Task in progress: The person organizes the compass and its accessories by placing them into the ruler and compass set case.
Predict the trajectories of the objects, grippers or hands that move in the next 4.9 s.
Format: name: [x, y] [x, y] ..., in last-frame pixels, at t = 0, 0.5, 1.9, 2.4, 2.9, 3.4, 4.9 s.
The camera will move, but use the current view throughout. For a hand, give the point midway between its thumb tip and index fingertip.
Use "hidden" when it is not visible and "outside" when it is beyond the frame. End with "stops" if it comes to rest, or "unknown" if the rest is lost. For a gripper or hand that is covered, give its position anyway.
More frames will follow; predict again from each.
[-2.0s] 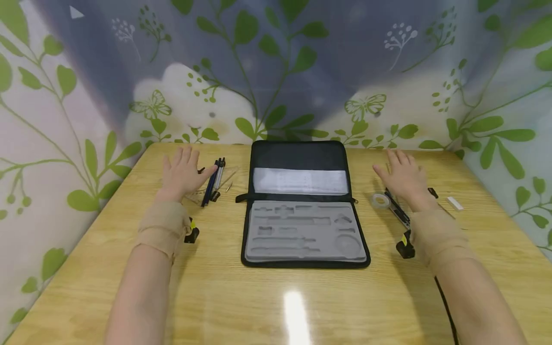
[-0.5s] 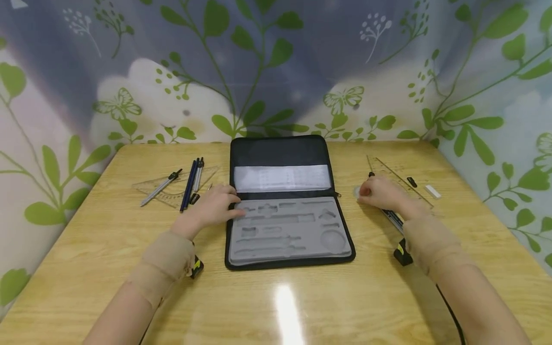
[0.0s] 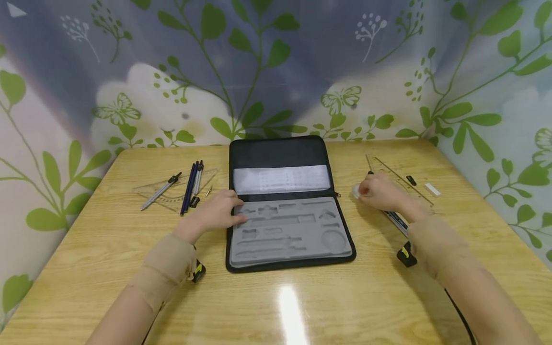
white tape roll: [357, 192] [337, 224] [331, 239] stops
right hand: [355, 195] [339, 228] [331, 247] [326, 240] [325, 240] [324, 242] [367, 203]

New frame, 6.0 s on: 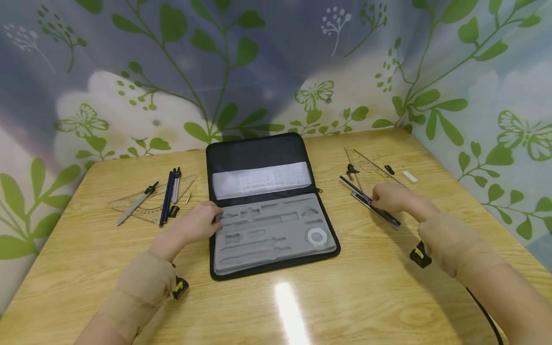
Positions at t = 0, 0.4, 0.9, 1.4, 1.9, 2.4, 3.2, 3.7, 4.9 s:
dark blue pencil: [369, 199] [363, 176] [308, 189] [262, 227] stops
left hand: [226, 215] [226, 216] [226, 217] [233, 225] [232, 228] [231, 227] [229, 228] [230, 228] [224, 226]
right hand: [368, 202] [360, 185] [323, 196] [282, 221] [272, 219] [281, 217] [290, 217] stops

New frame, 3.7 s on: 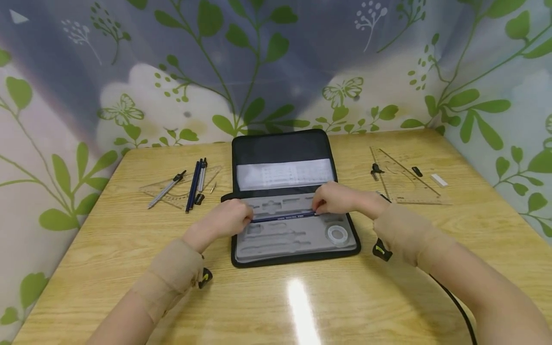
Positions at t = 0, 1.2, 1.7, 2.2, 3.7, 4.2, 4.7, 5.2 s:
silver utility knife: [398, 205] [398, 205] [398, 205] [399, 209] [308, 195] [315, 196] [310, 196] [310, 198]
left hand: [252, 218] [247, 216] [252, 217] [253, 217] [287, 194] [291, 199] [285, 198] [284, 198]
right hand: [314, 210] [310, 212] [316, 204] [383, 199] [318, 194] [312, 196] stops

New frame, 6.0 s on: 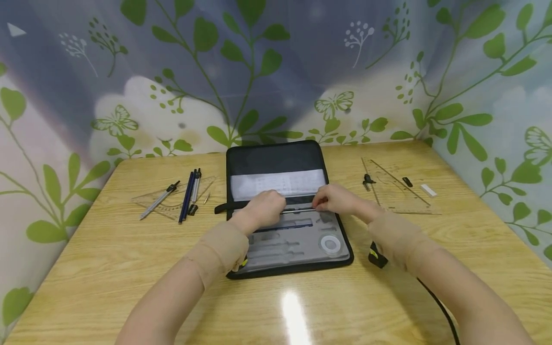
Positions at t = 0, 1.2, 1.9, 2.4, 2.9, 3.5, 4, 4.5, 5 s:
white eraser: [429, 190] [429, 190] [429, 190] [429, 190] [429, 190] [429, 190] [420, 181] [411, 172] [401, 164]
left hand: [278, 211] [278, 211] [279, 212] [278, 212] [278, 212] [261, 207] [237, 221] stops
right hand: [313, 207] [327, 205] [328, 206] [324, 205] [325, 206] [345, 197] [403, 175] [419, 190] [388, 168]

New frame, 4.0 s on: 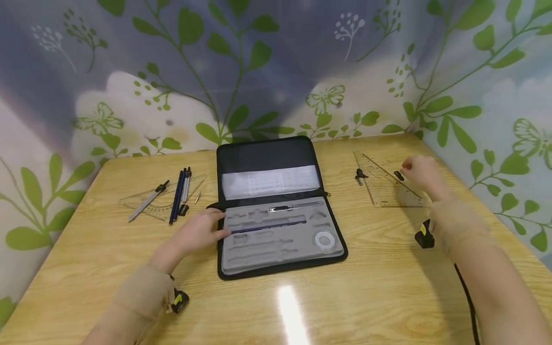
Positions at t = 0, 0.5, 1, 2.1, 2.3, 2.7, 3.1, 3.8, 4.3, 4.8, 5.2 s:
white eraser: [411, 174] [402, 166] [394, 158] [264, 205] [262, 207] [255, 212] [252, 212] [257, 212] stops
left hand: [230, 220] [230, 221] [232, 221] [238, 228] [237, 229] [243, 216] [248, 215] [247, 213] [248, 212] [240, 212] [198, 195]
right hand: [395, 169] [410, 183] [380, 162] [266, 204] [264, 207] [258, 210] [255, 211] [264, 212] [263, 213] [264, 214] [277, 210]

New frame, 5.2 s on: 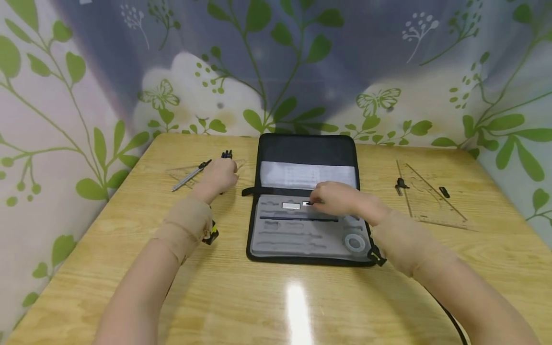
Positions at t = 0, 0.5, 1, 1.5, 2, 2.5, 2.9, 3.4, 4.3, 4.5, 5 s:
small metal compass needle tip: hidden hidden hidden [255, 176] [271, 199] stops
left hand: [237, 177] [235, 182] [235, 181] [250, 179] [267, 197] [268, 202] [267, 201] [266, 201] [265, 205] stops
right hand: [311, 204] [315, 208] [316, 209] [312, 206] [292, 198] [278, 203] [279, 203] [280, 203] [279, 209] stops

